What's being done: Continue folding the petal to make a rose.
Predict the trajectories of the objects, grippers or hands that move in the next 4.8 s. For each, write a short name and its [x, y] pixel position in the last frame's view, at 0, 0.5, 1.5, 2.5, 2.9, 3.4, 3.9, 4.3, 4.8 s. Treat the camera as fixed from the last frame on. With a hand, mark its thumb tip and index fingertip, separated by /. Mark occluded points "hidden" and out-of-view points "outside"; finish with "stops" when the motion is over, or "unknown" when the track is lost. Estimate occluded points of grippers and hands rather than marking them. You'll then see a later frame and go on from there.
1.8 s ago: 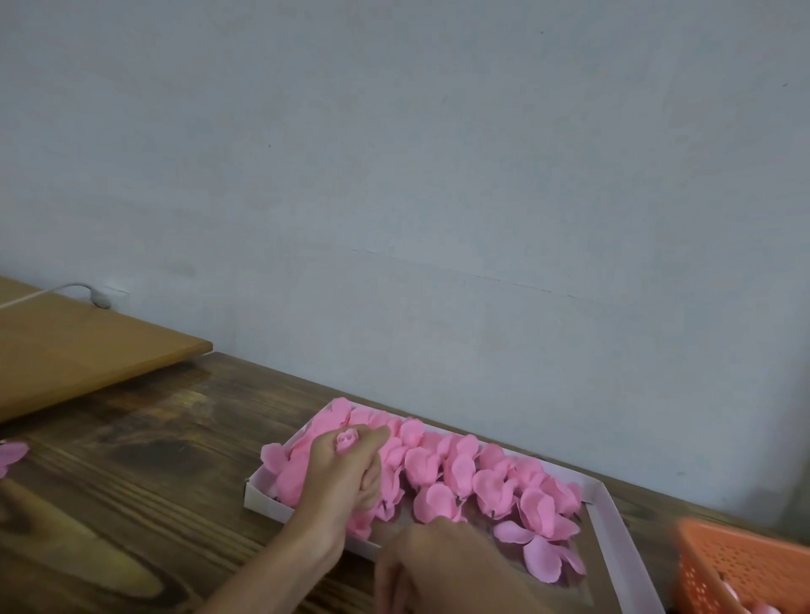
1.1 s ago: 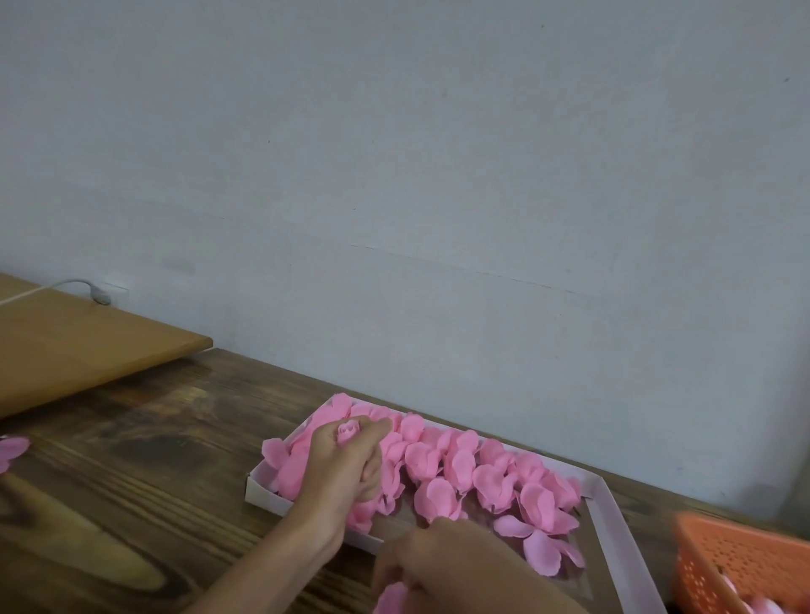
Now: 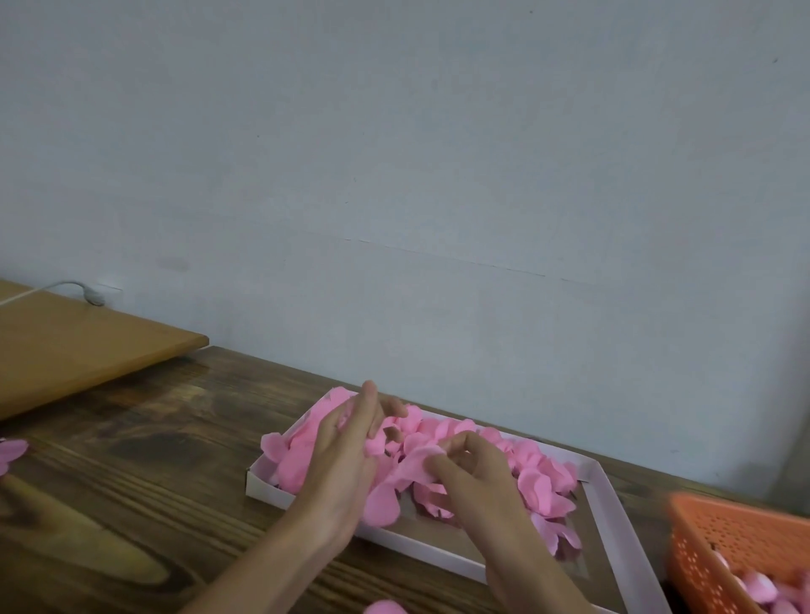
pink rose bud: [375, 442] [381, 446] [389, 454] [370, 429] [376, 431] [384, 437] [421, 412] [446, 410] [425, 433]
pink lobed petal sheet: [400, 479] [405, 476] [394, 476] [399, 459] [410, 477] [393, 477] [402, 465] [414, 450] [402, 459]
left hand: [373, 379]/[403, 415] [380, 383]/[405, 424] [393, 391]/[405, 399] [385, 390]/[391, 418] [413, 393]/[407, 412] [390, 390]/[397, 417] [369, 384]/[401, 397] [414, 419]/[412, 416] [409, 406]/[416, 402]
right hand: [429, 465]/[433, 467] [433, 455]/[434, 458] [414, 450]/[417, 451] [424, 437]/[436, 448] [413, 431]/[428, 445] [388, 459]/[390, 428] [410, 438]/[416, 411] [439, 438]/[442, 410] [420, 454]/[418, 425]

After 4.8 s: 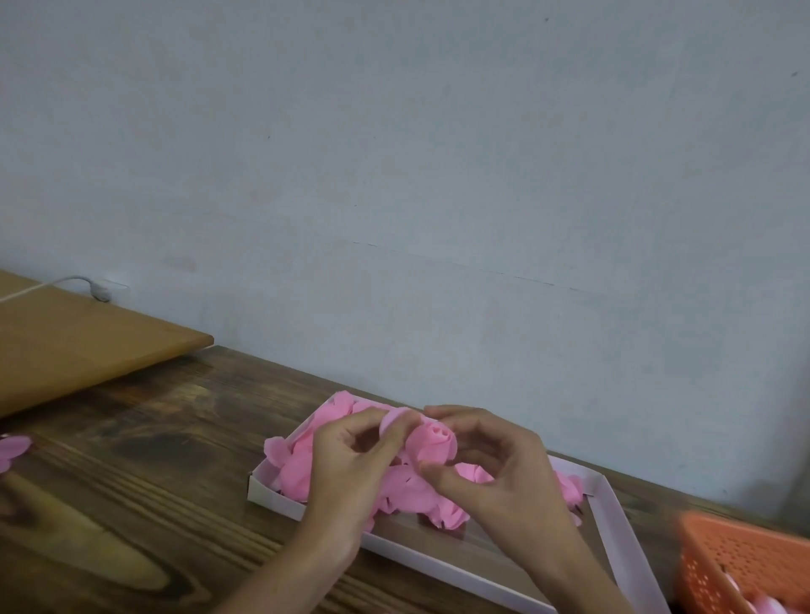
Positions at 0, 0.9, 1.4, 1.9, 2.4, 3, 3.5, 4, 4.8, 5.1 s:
pink rose bud: [432, 444] [480, 409] [456, 439] [482, 426] [483, 430] [409, 479] [382, 480] [350, 463] [351, 466] [345, 464]
pink lobed petal sheet: [408, 471] [438, 447] [430, 464] [447, 459] [445, 452] [413, 513] [394, 522] [372, 494] [367, 491] [364, 487]
left hand: [416, 417]/[423, 412] [427, 434]/[426, 421] [429, 425]/[424, 421] [410, 410]/[434, 410] [436, 427]/[434, 428] [352, 413]/[424, 430] [360, 420]/[400, 463] [315, 414]/[344, 433] [307, 412]/[372, 439] [306, 415]/[366, 444]
right hand: [426, 467]/[426, 437] [471, 432]/[476, 413] [444, 465]/[450, 432] [460, 444]/[479, 436] [466, 453]/[489, 439] [403, 503]/[409, 478] [378, 502]/[380, 444] [385, 520]/[400, 501] [372, 515]/[379, 504] [378, 509]/[386, 504]

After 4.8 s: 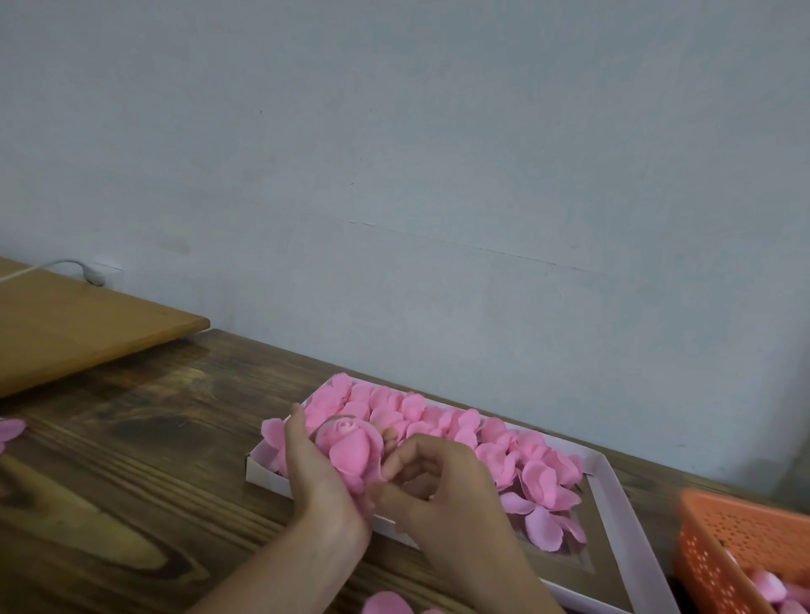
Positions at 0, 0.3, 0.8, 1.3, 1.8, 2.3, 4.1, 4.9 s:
pink rose bud: [349, 447] [343, 444] [344, 443] [350, 443] [356, 445] [359, 449] [369, 459] [380, 454]
left hand: [304, 392]/[371, 420] [303, 395]/[365, 424] [305, 393]/[380, 414] [310, 390]/[387, 420] [324, 385]/[393, 420] [325, 392]/[384, 429] [338, 409]/[393, 448] [349, 384]/[405, 420]
right hand: [370, 495]/[378, 484] [377, 489]/[385, 484] [376, 480]/[384, 474] [379, 474]/[391, 470] [379, 474]/[389, 479] [379, 460]/[384, 467] [374, 520]/[370, 517] [382, 495]/[382, 487]

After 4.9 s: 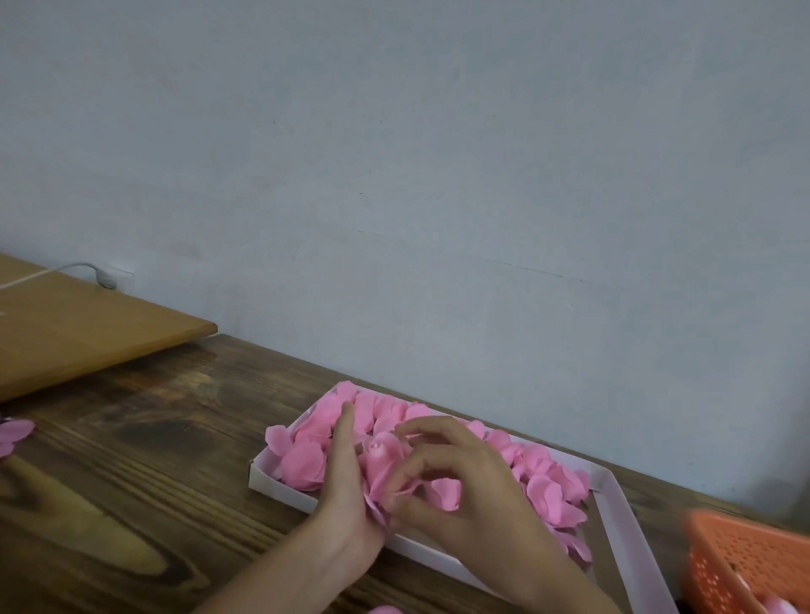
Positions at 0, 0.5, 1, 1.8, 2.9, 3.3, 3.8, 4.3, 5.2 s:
pink rose bud: [383, 465] [382, 473] [406, 468] [422, 459] [382, 433] [397, 438] [398, 444] [393, 428] [412, 448]
pink lobed petal sheet: [380, 490] [382, 499] [407, 478] [417, 467] [389, 443] [396, 441] [400, 455] [397, 438] [411, 457]
left hand: [354, 393]/[409, 431] [348, 407]/[418, 450] [387, 392]/[444, 438] [466, 504]/[443, 443] [419, 408]/[412, 405] [448, 428]/[456, 419] [431, 474]/[438, 435] [427, 417]/[435, 394] [424, 427]/[449, 421]
right hand: [385, 507]/[385, 499] [379, 533]/[372, 526] [405, 497]/[404, 458] [422, 475]/[432, 440] [384, 468]/[397, 429] [402, 438]/[382, 445] [399, 447]/[394, 426] [413, 443]/[424, 446] [415, 478]/[429, 441]

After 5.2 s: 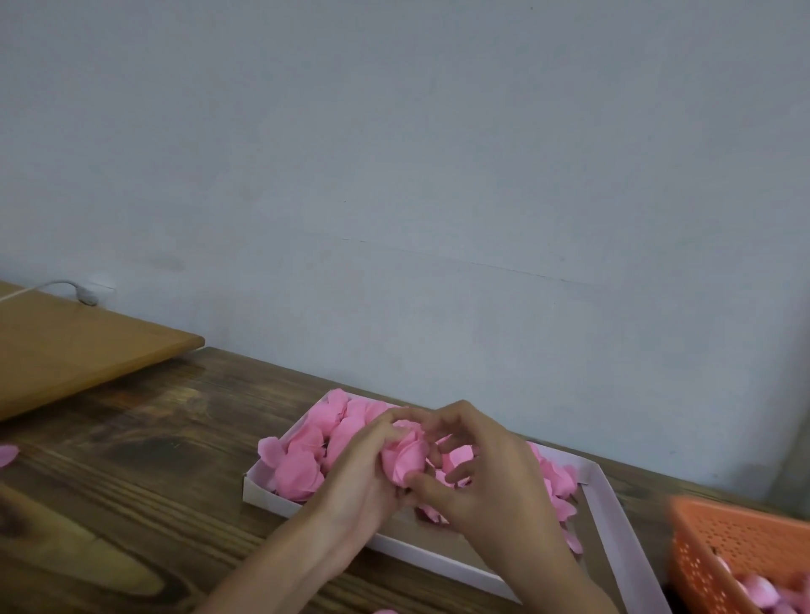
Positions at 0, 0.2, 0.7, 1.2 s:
pink rose bud: [404, 453] [405, 445] [429, 443] [430, 444]
pink lobed petal sheet: [404, 462] [405, 454] [426, 452] [431, 449]
left hand: [415, 432]/[439, 425] [413, 425]/[438, 418] [450, 438]/[467, 409] [447, 487]/[454, 420]
right hand: [409, 482]/[420, 445] [411, 472]/[421, 451] [439, 452]/[453, 431] [450, 458]/[459, 466]

